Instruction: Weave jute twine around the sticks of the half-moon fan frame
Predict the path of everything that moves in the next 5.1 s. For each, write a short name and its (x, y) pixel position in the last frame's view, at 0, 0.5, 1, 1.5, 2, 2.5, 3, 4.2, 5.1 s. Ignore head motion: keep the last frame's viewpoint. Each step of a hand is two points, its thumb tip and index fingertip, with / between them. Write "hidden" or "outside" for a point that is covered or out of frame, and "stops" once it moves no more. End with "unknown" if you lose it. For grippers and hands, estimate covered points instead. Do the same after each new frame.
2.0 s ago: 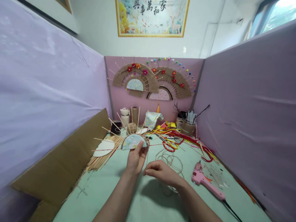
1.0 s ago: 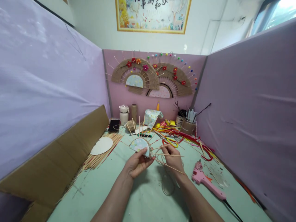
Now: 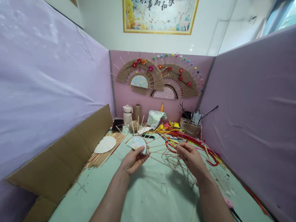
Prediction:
half-moon fan frame with sticks: (139, 144) (153, 153) (150, 152) (139, 145) (141, 145) (155, 156) (153, 155) (143, 148) (155, 161)
loose length of jute twine: (175, 163) (169, 160) (168, 160) (174, 161) (177, 161) (172, 160) (172, 160) (173, 161) (174, 183)
left hand: (144, 147)/(143, 144) (155, 159)/(155, 155) (152, 159)/(154, 156) (143, 150)/(144, 147) (145, 152)/(146, 150) (156, 159)/(161, 163) (156, 161)/(159, 159) (146, 150)/(148, 149) (158, 166)/(160, 160)
right hand: (177, 146)/(176, 148) (170, 144)/(170, 146) (171, 144)/(170, 146) (172, 146)/(173, 149) (178, 145)/(177, 146) (171, 145)/(171, 147) (172, 145)/(171, 145) (184, 142)/(187, 140) (178, 143)/(180, 141)

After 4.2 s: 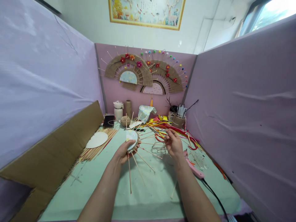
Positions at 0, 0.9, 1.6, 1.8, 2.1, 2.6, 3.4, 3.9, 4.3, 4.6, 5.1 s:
half-moon fan frame with sticks: (133, 139) (143, 149) (134, 142) (133, 141) (136, 144) (145, 156) (145, 156) (143, 153) (145, 155) (146, 158) (144, 162)
loose length of jute twine: (159, 148) (159, 165) (159, 164) (160, 163) (160, 163) (160, 170) (162, 169) (161, 165) (165, 163) (165, 164) (162, 171)
left hand: (136, 141)/(137, 140) (145, 152)/(147, 149) (137, 143)/(140, 139) (136, 142)/(139, 138) (138, 145)/(141, 142) (143, 159)/(149, 155) (148, 156)/(152, 152) (146, 153)/(148, 149) (147, 153)/(150, 149) (150, 157)/(153, 153) (145, 149)/(153, 155)
right hand: (168, 132)/(170, 130) (163, 133)/(165, 131) (169, 132)/(171, 130) (172, 132)/(173, 129) (174, 130)/(176, 128) (156, 136)/(156, 133) (161, 133)/(162, 130) (171, 131)/(173, 128) (182, 131)/(184, 128) (175, 129)/(177, 127) (146, 134)/(146, 132)

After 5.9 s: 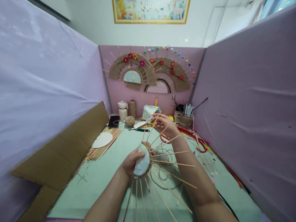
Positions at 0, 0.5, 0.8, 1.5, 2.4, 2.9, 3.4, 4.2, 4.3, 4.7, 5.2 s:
half-moon fan frame with sticks: (144, 160) (145, 161) (147, 164) (145, 162) (150, 166) (145, 157) (141, 151) (140, 150) (140, 150) (141, 151) (139, 149)
loose length of jute twine: (163, 167) (166, 166) (167, 167) (163, 174) (167, 170) (166, 168) (164, 167) (163, 168) stops
left hand: (145, 154)/(149, 146) (147, 154)/(150, 148) (148, 157)/(152, 151) (148, 153)/(151, 148) (154, 152)/(158, 145) (148, 146)/(150, 141) (139, 139)/(137, 131) (137, 139)/(134, 136) stops
right hand: (155, 118)/(154, 115) (167, 112)/(166, 109) (162, 114)/(162, 111) (136, 133)/(137, 130) (156, 120)/(154, 117) (165, 115)/(164, 113) (157, 126)/(157, 125) (145, 127)/(143, 128) (143, 129)/(140, 130) (138, 134)/(136, 134) (138, 135)/(137, 135)

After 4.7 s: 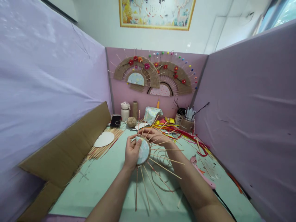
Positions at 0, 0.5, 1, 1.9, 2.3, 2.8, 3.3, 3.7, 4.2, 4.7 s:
half-moon fan frame with sticks: (144, 151) (142, 150) (142, 153) (144, 154) (140, 151) (134, 146) (138, 148) (139, 150) stops
left hand: (141, 139)/(137, 136) (139, 138)/(136, 134) (141, 141)/(140, 136) (144, 142)/(142, 139) (138, 139)/(137, 137) (130, 136)/(129, 135) (133, 136)/(132, 135) (138, 139)/(137, 138) (137, 138)/(138, 134) (137, 138)/(137, 136)
right hand: (141, 135)/(139, 134) (142, 135)/(140, 135) (147, 136)/(146, 137) (164, 119)/(164, 117) (163, 121)/(162, 119) (150, 147)/(149, 148) (140, 140)/(138, 137) (137, 139)/(138, 138) (147, 141)/(145, 140) (153, 138)/(153, 139)

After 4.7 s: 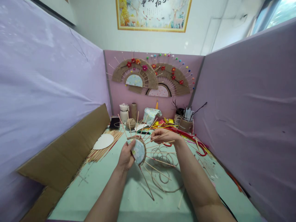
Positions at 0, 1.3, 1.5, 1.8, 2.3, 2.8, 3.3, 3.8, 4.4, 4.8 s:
half-moon fan frame with sticks: (139, 151) (139, 153) (139, 153) (135, 149) (133, 147) (133, 146) (137, 149) (130, 145) stops
left hand: (136, 139)/(136, 137) (138, 141)/(139, 138) (138, 141)/(139, 139) (132, 138)/(133, 135) (127, 137)/(128, 134) (127, 137)/(129, 134) (133, 138)/(133, 135) (123, 136)/(124, 132) (124, 136)/(127, 132) (129, 139)/(127, 133)
right hand: (152, 139)/(153, 140) (163, 121)/(163, 122) (164, 120)/(163, 122) (158, 128)/(159, 130) unknown

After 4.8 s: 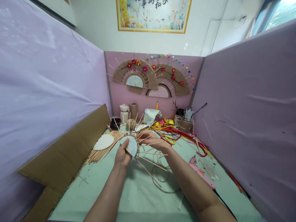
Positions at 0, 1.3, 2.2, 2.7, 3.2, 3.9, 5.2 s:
half-moon fan frame with sticks: (131, 146) (132, 145) (129, 142) (125, 142) (125, 141) stops
left hand: (129, 139)/(128, 134) (135, 143)/(134, 138) (132, 140)/(131, 136) (127, 139)/(126, 135) (127, 138)/(129, 134) (132, 141)/(130, 135) (132, 139)/(129, 136)
right hand: (138, 143)/(136, 139) (142, 142)/(142, 139) (158, 130)/(160, 131) (157, 132)/(160, 136) (142, 157)/(144, 160) (150, 148)/(153, 151) (158, 142)/(160, 144)

